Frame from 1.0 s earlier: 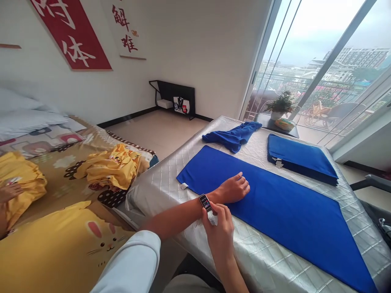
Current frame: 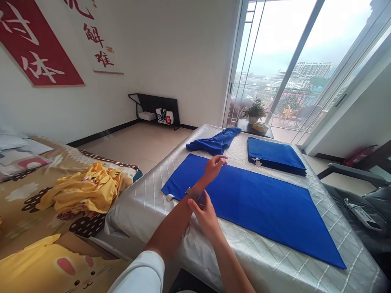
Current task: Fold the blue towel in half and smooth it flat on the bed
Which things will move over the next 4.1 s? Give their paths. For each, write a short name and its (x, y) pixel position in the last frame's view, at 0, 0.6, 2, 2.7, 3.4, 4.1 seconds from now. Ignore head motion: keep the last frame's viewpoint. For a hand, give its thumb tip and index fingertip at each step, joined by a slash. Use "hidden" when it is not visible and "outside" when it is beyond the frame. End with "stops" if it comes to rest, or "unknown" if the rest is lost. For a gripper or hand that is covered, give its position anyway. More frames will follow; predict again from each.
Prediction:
left hand: (224, 159)/(228, 159) (237, 171)/(241, 172) (240, 187)/(239, 178) (230, 171)/(224, 164) (203, 162)/(199, 157) (196, 161)/(192, 155)
right hand: (189, 199)/(197, 190) (190, 199)/(196, 191) (241, 178)/(244, 171) (243, 177)/(245, 171) (262, 183)/(264, 176) (296, 191)/(301, 188)

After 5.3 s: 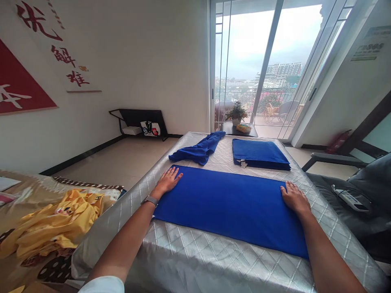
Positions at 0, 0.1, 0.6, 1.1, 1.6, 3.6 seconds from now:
right hand: (283, 187)/(287, 182) (282, 187)/(287, 182) (235, 182)/(238, 174) (240, 183)/(243, 176) (285, 188)/(289, 183) unknown

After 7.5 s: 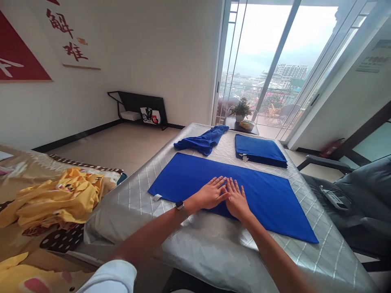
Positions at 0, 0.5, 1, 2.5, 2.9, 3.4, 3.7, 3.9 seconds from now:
left hand: (229, 198)/(231, 186) (181, 189)/(181, 178) (166, 184)/(171, 191) (154, 162)/(165, 163) (164, 158)/(171, 160) (238, 157)/(229, 167) (237, 148)/(232, 156) (233, 148)/(229, 155)
right hand: (224, 191)/(226, 181) (271, 208)/(274, 198) (319, 235)/(306, 223) (317, 205)/(309, 198) (313, 199)/(311, 204) (239, 159)/(241, 170) (237, 146)/(238, 157) (234, 148)/(235, 157)

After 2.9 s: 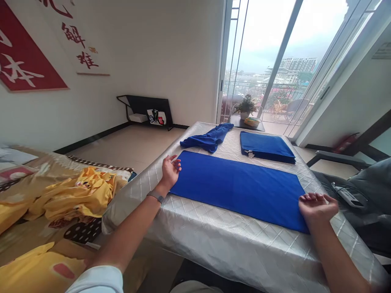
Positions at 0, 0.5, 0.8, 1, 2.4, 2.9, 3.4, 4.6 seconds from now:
left hand: (172, 155)/(178, 156) (244, 151)/(235, 161) (243, 144)/(238, 151) (239, 144)/(235, 151) (197, 145)/(193, 147) (187, 142)/(183, 146) (194, 146)/(192, 151) (198, 151)/(196, 153)
right hand: (324, 194)/(322, 199) (245, 153)/(247, 165) (243, 142)/(244, 152) (240, 144)/(241, 152) (275, 158)/(281, 164) (299, 165)/(305, 171) (288, 157)/(286, 162) (243, 168)/(250, 163)

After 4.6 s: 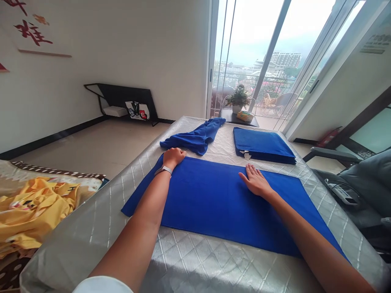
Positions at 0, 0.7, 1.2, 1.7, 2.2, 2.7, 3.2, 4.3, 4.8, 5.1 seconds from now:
right hand: (240, 173)/(247, 165) (283, 181)/(288, 175) (284, 182)/(289, 175) (286, 182)/(289, 176) (288, 182)/(289, 172) (224, 178)/(227, 168) (235, 176)/(239, 169) (290, 183)/(292, 176) (228, 190)/(232, 179) (253, 194)/(256, 182)

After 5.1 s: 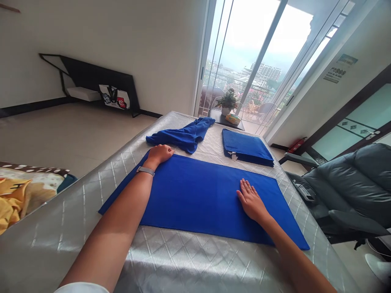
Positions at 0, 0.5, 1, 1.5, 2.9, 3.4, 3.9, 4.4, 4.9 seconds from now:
right hand: (238, 192)/(240, 182) (274, 198)/(275, 191) (221, 198)/(225, 185) (239, 205)/(243, 193) (233, 229)/(237, 208) (286, 236)/(288, 222) (273, 222)/(278, 211) (226, 204)/(232, 190) (283, 212)/(288, 205)

